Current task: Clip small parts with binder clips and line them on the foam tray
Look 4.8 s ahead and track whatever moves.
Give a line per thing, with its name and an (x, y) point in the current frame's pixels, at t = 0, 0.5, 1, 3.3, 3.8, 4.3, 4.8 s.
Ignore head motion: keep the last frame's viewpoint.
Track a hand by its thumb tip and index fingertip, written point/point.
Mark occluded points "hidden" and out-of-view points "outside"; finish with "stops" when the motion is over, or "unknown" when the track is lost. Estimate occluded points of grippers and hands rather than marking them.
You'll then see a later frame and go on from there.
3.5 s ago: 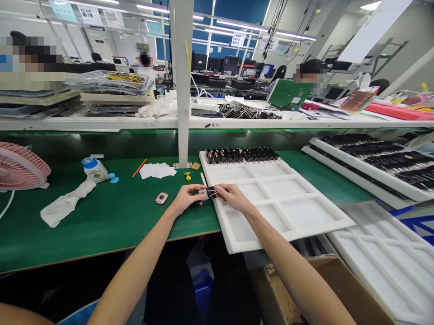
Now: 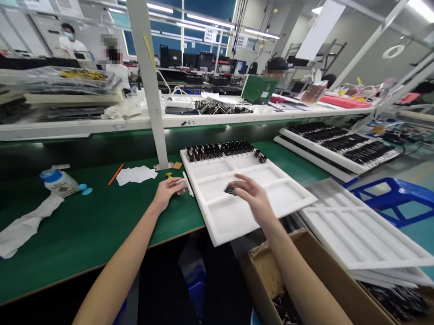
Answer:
black binder clip: (231, 190) (188, 173) (184, 180) (174, 193) (173, 193) (176, 195) (177, 195)
right hand: (234, 188)/(235, 175) (192, 165)/(193, 171) (188, 171)/(190, 175) unknown

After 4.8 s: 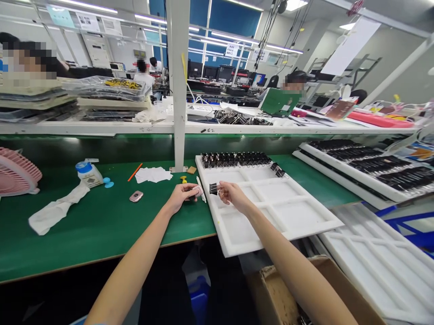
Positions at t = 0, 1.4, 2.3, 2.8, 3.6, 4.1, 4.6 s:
pink square watch case: (197, 190) (247, 165) (276, 168) stops
pink square watch case: (136, 196) (136, 196) (140, 193) (198, 179) (196, 186) stops
black binder clip: (191, 198) (238, 162) (273, 164) (272, 167) stops
black binder clip: (214, 189) (255, 169) (279, 171) stops
left hand: (200, 190)/(200, 187) (167, 184)/(160, 179) (147, 191)/(138, 190) (202, 183)/(194, 176) (201, 189)/(196, 184) (200, 189)/(196, 184) (198, 188)/(197, 182)
right hand: (219, 182)/(218, 191) (260, 170)/(254, 179) (278, 174)/(279, 175) (334, 197)/(341, 194) (257, 288)/(254, 287) unknown

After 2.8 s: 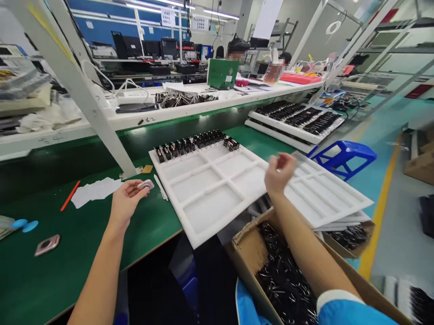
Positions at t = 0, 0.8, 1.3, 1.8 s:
pink square watch case: (146, 185) (149, 192) (147, 193) (144, 194)
left hand: (150, 188)/(143, 182) (155, 193)/(151, 189) stops
right hand: (272, 161)/(277, 155) (234, 258)/(232, 258) unknown

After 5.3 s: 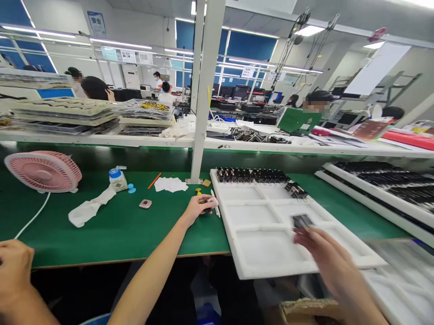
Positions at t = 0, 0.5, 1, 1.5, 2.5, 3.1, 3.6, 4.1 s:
pink square watch case: (212, 202) (212, 201) (214, 206) (257, 185) (289, 187) hidden hidden hidden
pink square watch case: (145, 204) (145, 204) (145, 204) (145, 204) (145, 204) (149, 203) (166, 197) (182, 191)
black binder clip: (206, 209) (205, 208) (207, 213) (250, 182) (284, 184) hidden hidden hidden
black binder clip: (301, 222) (226, 203) (221, 208) (264, 189) (292, 192) hidden hidden hidden
left hand: (216, 202)/(213, 198) (215, 203)/(214, 198) (219, 209)/(219, 203) (212, 194)/(212, 190) (215, 197)/(215, 195) (157, 198)/(153, 194) unknown
right hand: (289, 218)/(282, 219) (233, 199)/(230, 207) (228, 203)/(223, 209) (272, 190)/(264, 196) (292, 195)/(294, 190) outside outside outside

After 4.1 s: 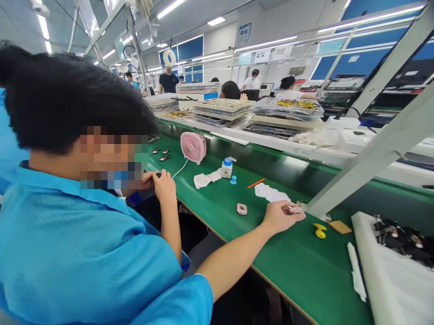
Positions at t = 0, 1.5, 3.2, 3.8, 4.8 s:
pink square watch case: (294, 209) (295, 215) (347, 236) (358, 239) (362, 239)
black binder clip: hidden hidden outside (397, 265) (364, 251)
left hand: (307, 220)/(301, 213) (304, 225)/(301, 217) (358, 243)/(342, 232) (356, 238)/(341, 228) (361, 239)/(350, 232)
right hand: (158, 178)/(155, 172) (156, 177)/(157, 172) (284, 193)/(288, 196) (432, 272)/(404, 279) outside

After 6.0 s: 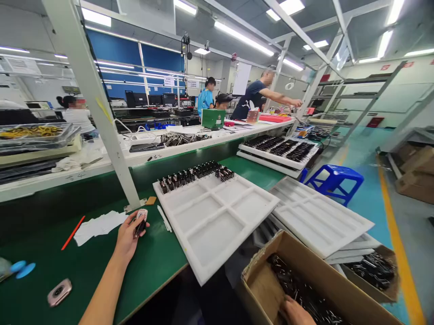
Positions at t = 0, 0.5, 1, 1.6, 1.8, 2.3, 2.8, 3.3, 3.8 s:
pink square watch case: (141, 216) (142, 216) (142, 216) (143, 217) (145, 217) (151, 224) (152, 226) (174, 204) (220, 177)
black binder clip: (139, 228) (140, 227) (140, 228) (141, 229) (141, 229) (141, 229) (142, 230) (167, 206) (216, 176)
black binder clip: hidden hidden hidden (225, 222) (171, 212) (161, 220) (160, 223) (180, 203) (223, 179)
left hand: (146, 215)/(142, 211) (146, 215)/(143, 210) (146, 216)/(142, 211) (148, 217)/(146, 211) (148, 219)/(147, 213) (155, 227)/(156, 219) (157, 229)/(159, 220) (151, 219)/(152, 210) (147, 217)/(150, 211)

